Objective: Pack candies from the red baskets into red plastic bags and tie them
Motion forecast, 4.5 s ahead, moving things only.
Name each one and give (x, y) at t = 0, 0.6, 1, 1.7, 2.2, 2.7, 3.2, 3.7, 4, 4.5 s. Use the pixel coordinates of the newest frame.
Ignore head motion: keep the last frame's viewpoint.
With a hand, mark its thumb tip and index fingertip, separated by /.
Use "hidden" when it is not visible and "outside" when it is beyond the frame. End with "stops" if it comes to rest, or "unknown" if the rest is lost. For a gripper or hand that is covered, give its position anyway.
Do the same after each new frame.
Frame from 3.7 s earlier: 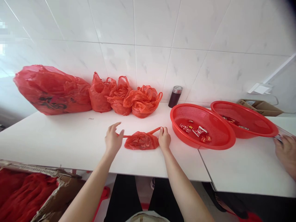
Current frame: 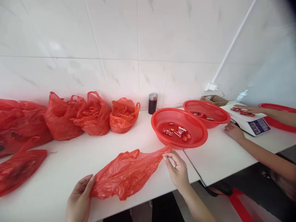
red plastic bag: (127, 174) (139, 169) (142, 163) (129, 161) (128, 174) (140, 172) (145, 168) (145, 164) (141, 169) (142, 170)
handful of red wrapped candies: (168, 132) (168, 132) (168, 132) (168, 132) (168, 132) (168, 132) (166, 132) (144, 160) (140, 161) (144, 158)
left hand: (93, 175)/(92, 176) (122, 174)/(125, 163) (132, 177)/(124, 158) (111, 164)/(106, 154) (99, 186)/(104, 176) (117, 177)/(115, 161) (124, 170)/(121, 159) (133, 167)/(127, 156) (126, 169)/(119, 156) (124, 175)/(112, 164)
right hand: (166, 157)/(164, 156) (177, 164)/(174, 163) (179, 173)/(174, 167) (142, 172)/(140, 156) (152, 165)/(153, 163) (166, 127)/(164, 121) (168, 135)/(166, 133) (147, 160)/(145, 158) (146, 162)/(140, 158) (178, 137)/(178, 131)

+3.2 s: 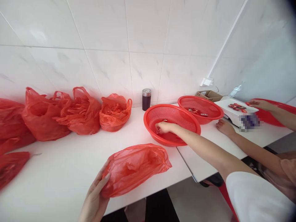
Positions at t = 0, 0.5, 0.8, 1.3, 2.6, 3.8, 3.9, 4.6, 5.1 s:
red plastic bag: (135, 168) (134, 165) (129, 170) (131, 171) (128, 171) (127, 172) (128, 173) (120, 173) (114, 174)
handful of red wrapped candies: (159, 129) (134, 160) (130, 161) (134, 158) (134, 158) (132, 161) (132, 161) hidden hidden
handful of red and white wrapped candies: (174, 130) (174, 130) (174, 130) (173, 129) (130, 173) (128, 179) (129, 180) hidden hidden
handful of red and orange wrapped candies: (180, 134) (180, 134) (180, 134) (180, 134) (178, 136) (119, 172) (119, 173) hidden hidden
small wrapped candy: (166, 120) (166, 120) (166, 120) (166, 120) (166, 120) (162, 123) (158, 122) hidden hidden
left hand: (110, 173)/(109, 160) (121, 169)/(116, 156) (112, 173)/(106, 157) (110, 178)/(99, 166) (101, 180)/(104, 175) (92, 184)/(96, 175) (92, 183)/(95, 175) unknown
right hand: (161, 133)/(158, 130) (137, 160)/(135, 158) (135, 162)/(129, 158) (171, 134)/(171, 128) (179, 144)/(178, 140) (158, 125)/(159, 124) (157, 124)/(156, 123) (166, 150)/(153, 155) (148, 116)/(135, 112)

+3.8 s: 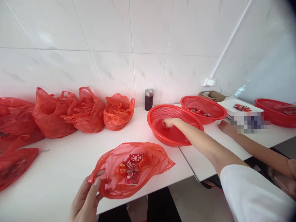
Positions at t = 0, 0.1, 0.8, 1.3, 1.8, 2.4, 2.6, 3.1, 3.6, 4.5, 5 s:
red plastic bag: (131, 169) (131, 170) (124, 170) (120, 168) (115, 169) (104, 202) (109, 196) (109, 170) (120, 178) (123, 168) (125, 166)
right hand: (161, 125)/(161, 124) (159, 124)/(159, 123) (168, 149)/(156, 153) (151, 114)/(140, 111) (143, 115)/(141, 112) (91, 143)/(79, 144) (118, 139)/(106, 137) (117, 141)/(108, 134) (121, 148)/(122, 150) (129, 152)/(126, 152) (136, 145)/(134, 148)

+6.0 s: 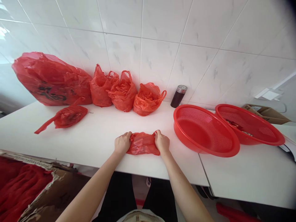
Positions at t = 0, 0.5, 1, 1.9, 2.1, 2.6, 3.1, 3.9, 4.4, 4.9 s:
red plastic bag: (142, 144) (144, 143) (143, 145) (142, 144) (146, 147) (87, 121) (74, 120) (72, 122) (70, 116) (74, 110)
left hand: (129, 138)/(131, 138) (134, 130)/(133, 134) (141, 134)/(141, 136) (125, 131)/(126, 125) (146, 138)/(146, 134) (97, 111)/(95, 111) (65, 105)/(63, 106) (74, 112)/(69, 114) (69, 108)/(65, 108) (110, 107)/(108, 101)
right hand: (156, 133)/(155, 135) (156, 130)/(154, 133) (151, 132)/(151, 132) (166, 129)/(164, 133) (166, 130)/(163, 133) (159, 130)/(158, 131) (157, 130)/(157, 131) (156, 130)/(156, 131) (154, 129)/(155, 130) (153, 132)/(152, 133)

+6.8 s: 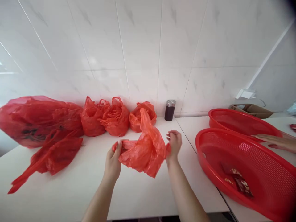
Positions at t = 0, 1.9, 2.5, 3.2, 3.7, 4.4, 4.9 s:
red plastic bag: (144, 151) hidden (184, 207) (174, 190) (169, 191) (168, 185) (164, 188)
red candy packets with white label: hidden (210, 155) (215, 165) (200, 166) (173, 180) (175, 180) (174, 181)
dark red and gold candy packets: (242, 185) (242, 185) (242, 185) (242, 185) (242, 185) (231, 173) (172, 178)
right hand: (170, 130)/(168, 129) (214, 161)/(206, 148) (219, 173)/(209, 160) (202, 164)/(200, 159) (199, 159)/(188, 152) (227, 173)/(223, 170) (175, 177)/(165, 169)

